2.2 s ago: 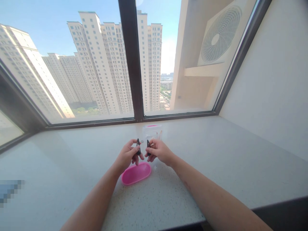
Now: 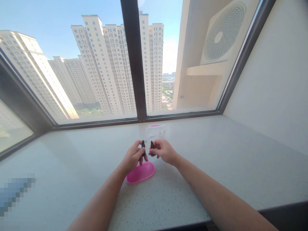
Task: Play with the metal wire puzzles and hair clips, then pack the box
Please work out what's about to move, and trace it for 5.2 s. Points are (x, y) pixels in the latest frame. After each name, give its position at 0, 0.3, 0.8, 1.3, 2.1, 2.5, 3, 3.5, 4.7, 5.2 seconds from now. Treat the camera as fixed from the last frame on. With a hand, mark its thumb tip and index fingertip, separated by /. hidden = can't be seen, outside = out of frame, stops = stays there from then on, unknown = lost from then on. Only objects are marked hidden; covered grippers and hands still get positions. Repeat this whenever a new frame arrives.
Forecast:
black snap hair clip: (143, 148) (143, 148) (144, 149) (144, 148) (139, 143) (141, 144) (141, 144) (141, 144) (143, 147) (143, 147)
left hand: (146, 148)/(146, 148) (146, 148)/(146, 148) (147, 149)/(147, 149) (147, 148)/(146, 148) (142, 143)/(142, 145) (143, 144)/(143, 146) stops
right hand: (150, 152)/(150, 150) (149, 151)/(150, 150) (149, 152)/(150, 151) (148, 152)/(149, 151) (148, 150)/(148, 148) (149, 152)/(146, 148) (149, 150)/(147, 144) (150, 151)/(147, 143) (149, 152)/(147, 145) (149, 149)/(150, 147)

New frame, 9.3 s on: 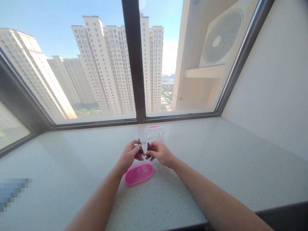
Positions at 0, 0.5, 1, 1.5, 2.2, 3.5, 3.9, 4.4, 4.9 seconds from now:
left hand: (142, 145)/(141, 145) (145, 147)/(143, 146) (145, 149)/(142, 150) (145, 149)/(143, 150) (146, 150)/(145, 150) (148, 152)/(148, 151) (148, 153)/(149, 150) (148, 151)/(148, 150) (146, 148)/(145, 146)
right hand: (146, 153)/(147, 150) (147, 152)/(148, 149) (148, 153)/(149, 151) (147, 153)/(148, 151) (148, 152)/(147, 150) (147, 152)/(147, 153) (147, 152)/(146, 153) (146, 151)/(145, 152) (150, 147)/(149, 148)

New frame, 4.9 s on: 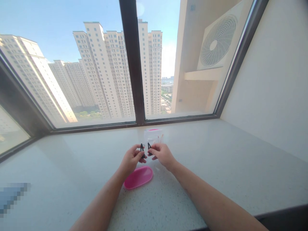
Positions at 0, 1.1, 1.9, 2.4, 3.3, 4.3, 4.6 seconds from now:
black snap hair clip: (150, 150) (147, 149) (146, 150) (145, 152) (145, 155) (146, 149) (146, 152)
left hand: (145, 151)/(145, 149) (146, 159)/(145, 144) (146, 159)/(145, 143) (147, 158)/(144, 144) (142, 147)/(142, 147) stops
right hand: (149, 150)/(148, 151) (149, 153)/(148, 152) (147, 156)/(145, 153) (147, 157)/(141, 152) (148, 156)/(142, 157) (150, 150)/(150, 153) (150, 153)/(151, 156)

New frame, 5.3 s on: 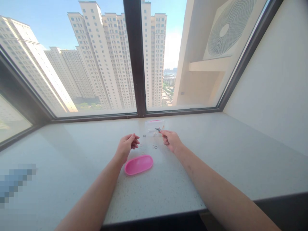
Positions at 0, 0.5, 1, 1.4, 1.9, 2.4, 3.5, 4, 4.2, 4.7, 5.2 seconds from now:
pink oval tray: (139, 165) (139, 165) (139, 165) (139, 157) (137, 138) (147, 128) (153, 132) (154, 131) (156, 131) stops
left hand: (136, 134)/(139, 139) (130, 132)/(131, 138) (134, 161)/(132, 158) (133, 152)/(132, 153) (134, 135)/(132, 135) (143, 124)/(142, 124) (146, 129)/(148, 128) (143, 136)/(145, 135) (143, 142)/(146, 136) (145, 141)/(145, 141) (142, 137)/(143, 137)
right hand: (161, 131)/(160, 133) (156, 142)/(156, 141) (166, 130)/(166, 128) (160, 135)/(161, 127) (158, 137)/(161, 125) (159, 133)/(160, 128) (162, 130)/(159, 127) (158, 137)/(159, 125) (159, 136)/(161, 126) (161, 135)/(164, 122) (156, 149)/(156, 147)

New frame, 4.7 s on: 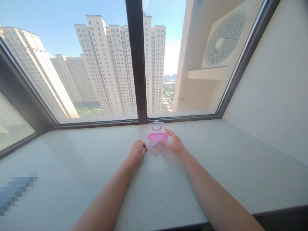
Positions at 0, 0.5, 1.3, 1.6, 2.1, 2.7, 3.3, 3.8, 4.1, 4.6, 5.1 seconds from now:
small metal wire puzzle: (156, 155) (156, 155) (154, 155) (153, 156) (150, 153) (153, 149) stops
right hand: (161, 143)/(165, 130) (157, 157)/(157, 155) (154, 154)/(153, 155) (153, 157)/(152, 157) (151, 154)/(150, 155) (154, 150)/(152, 151) (156, 148)/(152, 147) (151, 151)/(151, 152) (152, 150)/(151, 151) (153, 149)/(151, 149) (153, 148)/(152, 148)

